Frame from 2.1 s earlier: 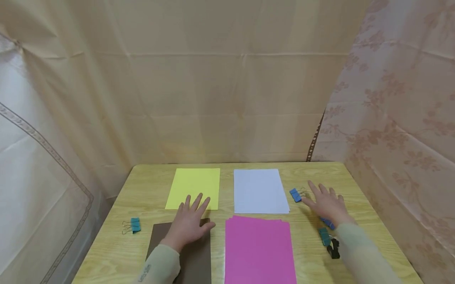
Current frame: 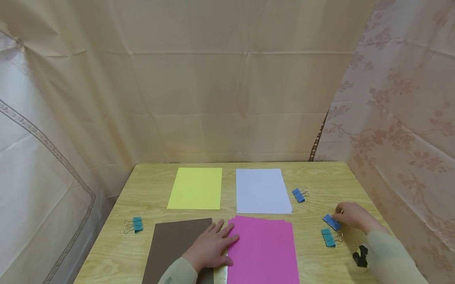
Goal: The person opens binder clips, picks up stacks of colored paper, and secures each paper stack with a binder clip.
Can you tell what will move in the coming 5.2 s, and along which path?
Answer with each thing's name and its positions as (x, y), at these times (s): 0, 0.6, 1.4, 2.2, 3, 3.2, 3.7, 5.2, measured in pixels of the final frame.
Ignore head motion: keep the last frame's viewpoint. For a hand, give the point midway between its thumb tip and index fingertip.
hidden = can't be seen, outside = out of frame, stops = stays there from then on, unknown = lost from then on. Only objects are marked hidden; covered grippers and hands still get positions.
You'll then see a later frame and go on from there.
blue binder clip: (331, 222) (331, 222) (328, 217) (318, 209) stops
right hand: (335, 215) (336, 216) (334, 214) (326, 210) (329, 217) (328, 218) (327, 216) (323, 211)

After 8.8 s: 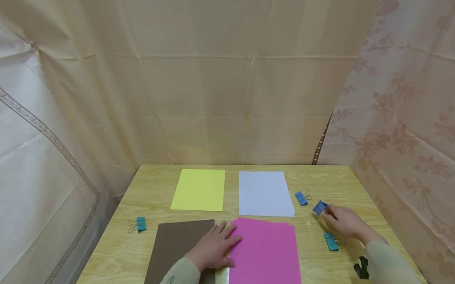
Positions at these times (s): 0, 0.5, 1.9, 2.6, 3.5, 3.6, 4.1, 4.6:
blue binder clip: (320, 208) (316, 208) (307, 215) (304, 216) stops
right hand: (323, 216) (320, 216) (314, 222) (310, 223) stops

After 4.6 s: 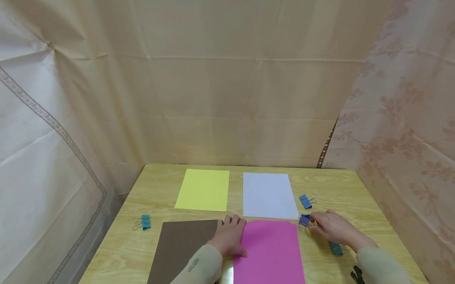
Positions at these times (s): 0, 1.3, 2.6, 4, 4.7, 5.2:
blue binder clip: (305, 220) (306, 222) (304, 224) (295, 218) (292, 217) (296, 214)
stack of pink paper: (269, 254) (267, 251) (260, 242) (255, 231) (258, 231) (255, 226)
left hand: (248, 238) (241, 231) (241, 221) (233, 214) (237, 212) (233, 208)
right hand: (311, 227) (311, 227) (310, 230) (302, 225) (298, 224) (302, 221)

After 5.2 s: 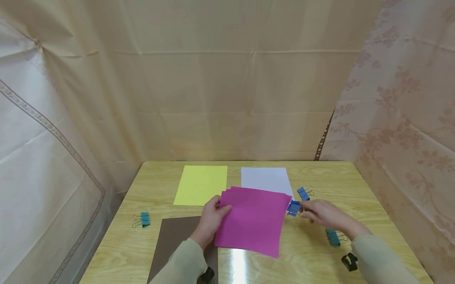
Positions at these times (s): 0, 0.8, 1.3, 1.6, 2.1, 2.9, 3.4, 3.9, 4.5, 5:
blue binder clip: (294, 207) (294, 207) (294, 204) (293, 203) (289, 205) (287, 204) (292, 200) (287, 202) (284, 204) (282, 204)
right hand: (300, 215) (300, 213) (301, 211) (300, 209) (297, 212) (295, 210) (299, 206) (294, 209) (291, 209) (291, 210)

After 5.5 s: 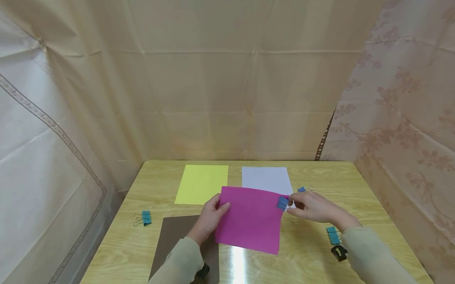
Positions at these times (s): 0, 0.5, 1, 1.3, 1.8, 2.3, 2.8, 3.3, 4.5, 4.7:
blue binder clip: (283, 204) (285, 203) (287, 203) (288, 206) (290, 211) (291, 216) (293, 221) (295, 223) stops
stack of pink paper: (251, 219) (254, 220) (255, 220) (258, 225) (263, 235) (266, 241) (269, 247) stops
left hand: (231, 200) (230, 201) (231, 201) (234, 204) (237, 213) (238, 216) (237, 220) (225, 215) (187, 222) (185, 224)
right hand: (289, 209) (290, 208) (292, 208) (293, 210) (294, 215) (295, 220) (297, 224) (297, 225) (301, 219) (304, 217)

